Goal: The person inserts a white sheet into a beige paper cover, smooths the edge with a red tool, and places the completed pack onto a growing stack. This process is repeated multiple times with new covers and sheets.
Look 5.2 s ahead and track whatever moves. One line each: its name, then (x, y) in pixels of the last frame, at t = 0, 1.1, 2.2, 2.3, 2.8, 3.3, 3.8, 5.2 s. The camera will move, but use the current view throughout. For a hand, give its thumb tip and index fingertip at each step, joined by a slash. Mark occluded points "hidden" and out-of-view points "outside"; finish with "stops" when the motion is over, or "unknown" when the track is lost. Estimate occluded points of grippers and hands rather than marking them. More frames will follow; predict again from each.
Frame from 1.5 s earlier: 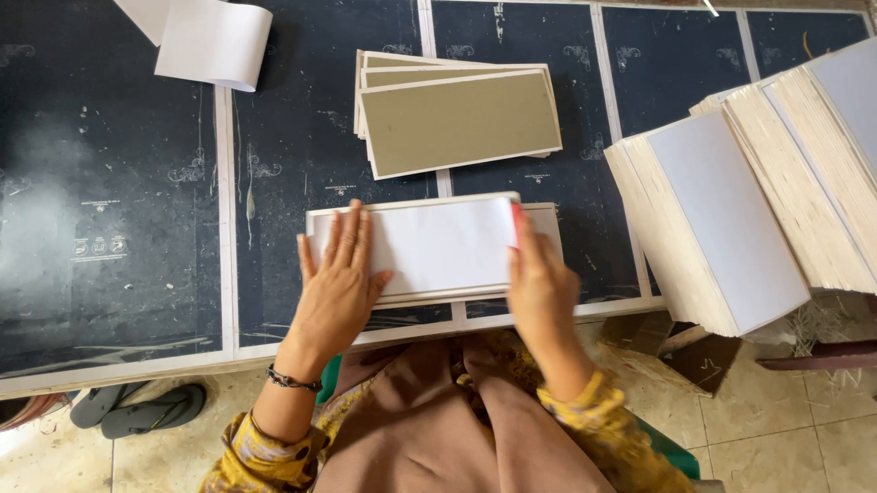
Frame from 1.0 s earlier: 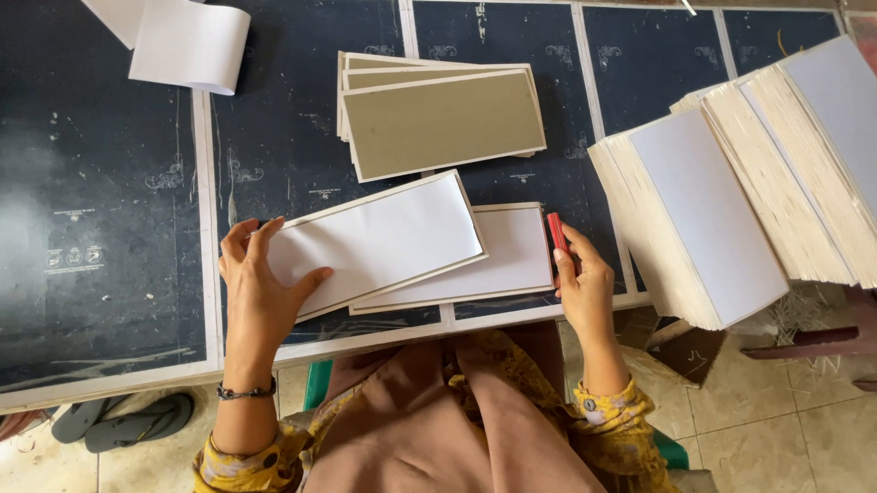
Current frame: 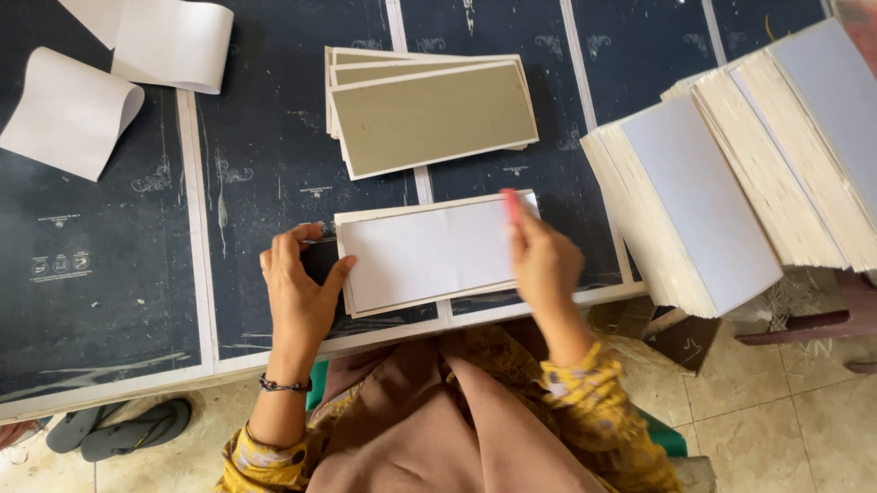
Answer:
red stick tool: (513, 216) (462, 275) (532, 211) (527, 188) (478, 153) (483, 314) (492, 303) (514, 248)
beige paper cover: (433, 118) (433, 118) (433, 118) (433, 118) (439, 115) (443, 249) stops
white paper sheet: (173, 44) (173, 44) (173, 44) (173, 44) (173, 44) (171, 42) outside outside
white paper sheet: (71, 112) (71, 112) (71, 112) (71, 112) (71, 112) (71, 112) (71, 112) (402, 232)
left hand: (354, 263)/(318, 235) (365, 261)/(346, 230) (379, 304)/(346, 225) (377, 305)/(344, 223) (342, 262)/(337, 227) (193, 69)/(152, 50) (129, 34)/(101, 25) (349, 234)/(335, 181)
right hand: (512, 230)/(511, 203) (466, 298)/(459, 266) (546, 221)/(533, 203) (538, 198)/(528, 181) (488, 153)/(479, 136) (474, 297)/(480, 271) (483, 292)/(482, 269) (464, 256)/(468, 249)

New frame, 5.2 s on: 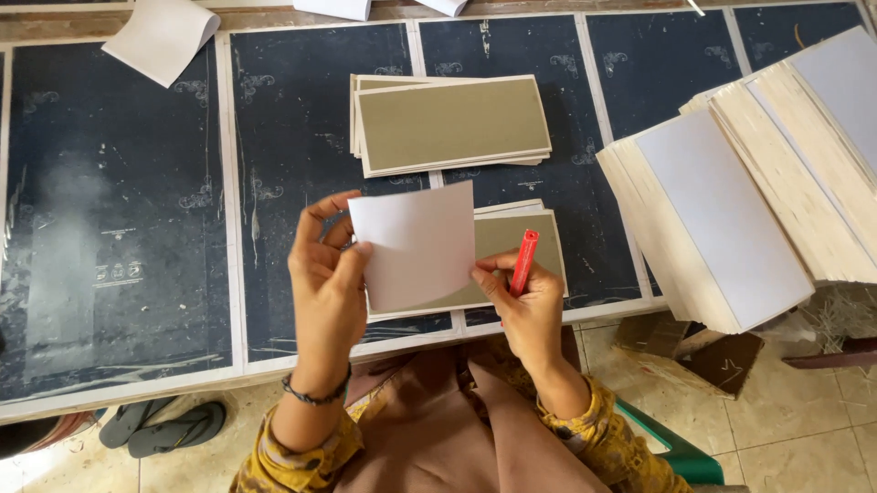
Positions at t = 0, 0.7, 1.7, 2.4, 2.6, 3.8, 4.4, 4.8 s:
red stick tool: (523, 263) (512, 250) (597, 277) (588, 279) (593, 280) (403, 250) (403, 222) (391, 275)
white paper sheet: (415, 246) (524, 330) (469, 261) (454, 267) (458, 269) stops
left hand: (363, 249)/(351, 200) (462, 301)/(456, 299) (371, 292)/(363, 293) (366, 294)/(361, 293) (371, 300)/(357, 297) (389, 298)/(368, 239) (387, 303)/(364, 239) (376, 292)/(365, 238)
right hand: (475, 270)/(479, 263) (505, 288)/(506, 286) (564, 279)/(573, 276) (557, 284)/(567, 287) (557, 284)/(570, 283) (429, 284)/(408, 250) (423, 254)/(408, 218) (413, 312)/(400, 274)

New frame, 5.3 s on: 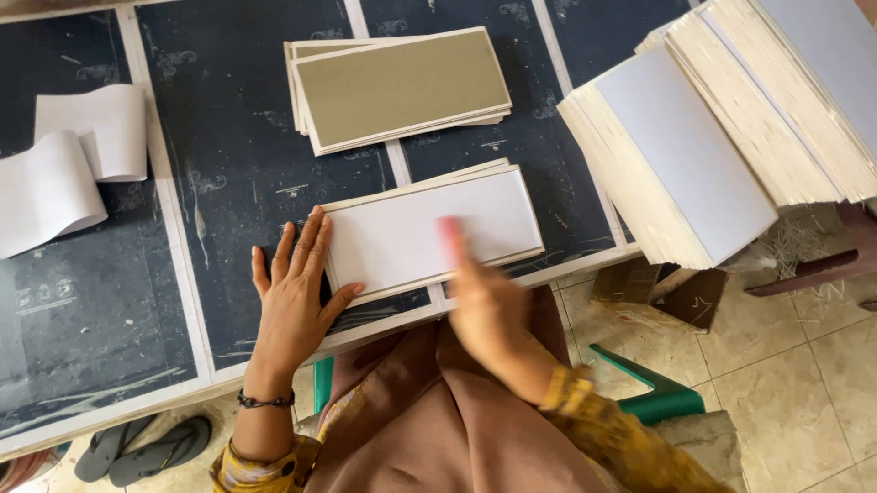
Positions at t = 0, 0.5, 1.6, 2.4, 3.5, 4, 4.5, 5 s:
red stick tool: (452, 241) (496, 185) (570, 182) (532, 212) (485, 256) (571, 249) (521, 216) (546, 236)
beige paper cover: (403, 88) (403, 88) (420, 76) (423, 240) (423, 240) (428, 233) stops
white paper sheet: (97, 130) (97, 130) (97, 130) (86, 124) (449, 286) (606, 280) (558, 292) (451, 267)
left hand: (368, 286)/(330, 220) (365, 288)/(329, 219) (337, 130)/(340, 120) (189, 159)/(135, 134) (462, 367)/(437, 314) (456, 278)/(444, 268) (472, 282)/(459, 279) (388, 274)/(384, 276)
right hand: (463, 272)/(452, 225) (493, 216)/(491, 172) (571, 193)/(562, 193) (516, 230)/(527, 218) (491, 270)/(471, 271) (577, 258)/(572, 258) (563, 246)/(566, 245) (532, 240)/(538, 234)

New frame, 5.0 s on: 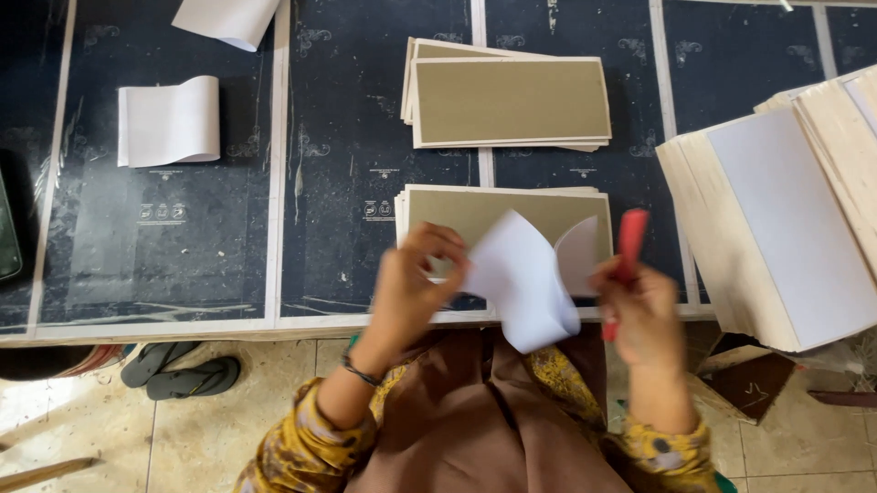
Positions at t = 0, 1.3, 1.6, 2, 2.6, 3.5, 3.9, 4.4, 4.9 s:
red stick tool: (625, 271) (643, 259) (641, 258) (623, 250) (488, 238) (595, 191) (444, 202) (413, 260) (607, 218)
white paper sheet: (528, 277) (503, 237) stops
left hand: (466, 268)/(461, 269) (408, 255)/(398, 254) (408, 257)/(397, 255) (488, 264)/(498, 235) (452, 259)/(433, 202) (431, 274)/(415, 205) (427, 274)/(414, 208) (421, 258)/(422, 212) (426, 264)/(419, 216)
right hand: (609, 272)/(617, 268) (606, 262)/(617, 265) (605, 268)/(616, 269) (604, 272)/(604, 256) (506, 276)/(498, 239) (584, 217)/(588, 195) (467, 230)/(465, 197) (441, 281)/(433, 251) (627, 238)/(616, 214)

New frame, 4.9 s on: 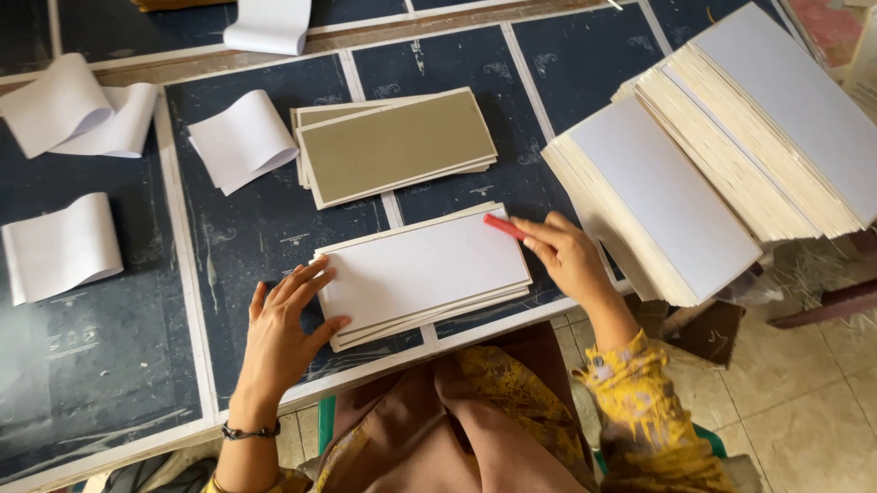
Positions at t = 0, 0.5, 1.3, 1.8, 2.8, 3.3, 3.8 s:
red stick tool: (508, 229) (545, 220) (538, 238) (534, 257) (509, 22) (495, 98) (438, 84)
beige paper cover: (397, 145) (400, 150) (416, 270) stops
white paper sheet: (243, 140) (243, 140) (243, 140) (231, 145) (398, 21) hidden hidden
white paper sheet: (269, 25) (269, 25) (269, 25) (269, 25) (269, 25) (280, 18) (410, 179)
left hand: (350, 319)/(334, 274) (348, 215)/(336, 179) (353, 342)/(353, 317) (304, 140)/(282, 125) (259, 144)/(259, 124) (292, 69)/(309, 47) (214, 218)/(209, 192)
right hand: (530, 242)/(515, 223) (532, 236)/(547, 219) (529, 251)/(525, 242) (523, 270)/(525, 256) (456, 32)/(467, 44) (470, 135)/(467, 119) (437, 135)/(456, 120)

